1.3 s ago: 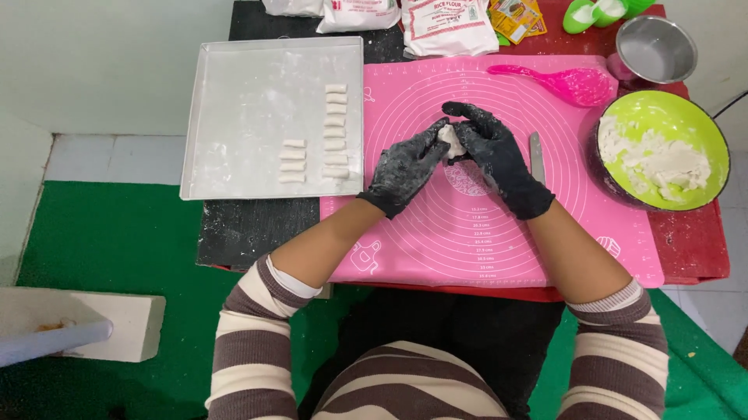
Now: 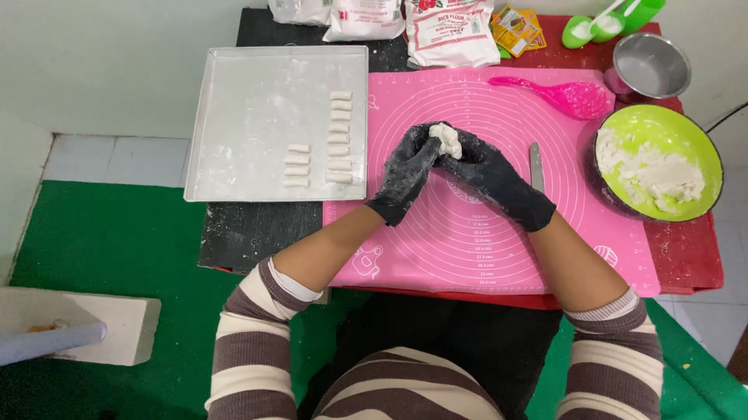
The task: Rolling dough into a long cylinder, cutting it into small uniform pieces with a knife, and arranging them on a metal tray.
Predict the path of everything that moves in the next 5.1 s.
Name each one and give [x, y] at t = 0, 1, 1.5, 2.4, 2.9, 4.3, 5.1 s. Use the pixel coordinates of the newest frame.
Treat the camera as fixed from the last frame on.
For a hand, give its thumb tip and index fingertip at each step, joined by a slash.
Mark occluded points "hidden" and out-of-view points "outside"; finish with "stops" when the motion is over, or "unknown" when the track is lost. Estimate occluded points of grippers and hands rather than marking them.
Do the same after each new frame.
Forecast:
lump of white dough: [446, 140] [432, 136] [439, 144] [451, 152] [454, 148] [466, 158] [460, 149]
left hand: [441, 133]/[445, 122] [444, 141]/[441, 133] [446, 141]/[441, 131] [455, 149]/[454, 140] [449, 138]/[453, 127] [423, 140]/[464, 160] [429, 135]/[465, 129]
right hand: [435, 161]/[435, 127] [440, 163]/[438, 130] [434, 179]/[437, 133] [446, 168]/[439, 153] [447, 166]/[449, 159] [471, 144]/[457, 141] [538, 142]/[472, 137]

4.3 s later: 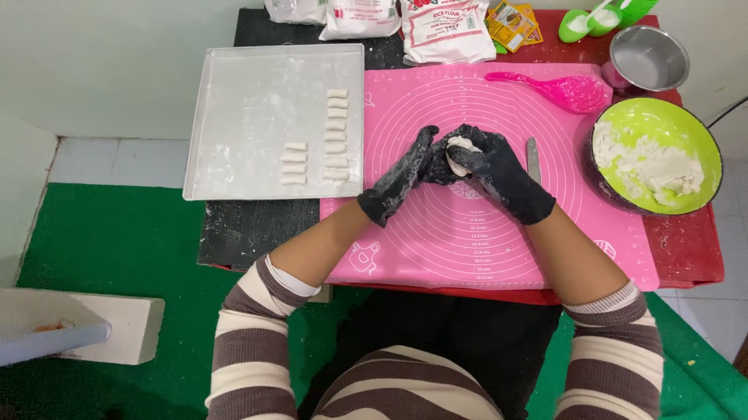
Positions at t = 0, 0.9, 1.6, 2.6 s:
lump of white dough: [462, 154] [456, 145] [452, 152] [446, 145]
left hand: [419, 137]/[461, 156] [425, 132]/[460, 125] [433, 133]/[442, 114] [436, 142]/[432, 134]
right hand: [465, 139]/[452, 137] [533, 136]/[467, 133] [432, 151]/[436, 145] [445, 145]/[447, 130]

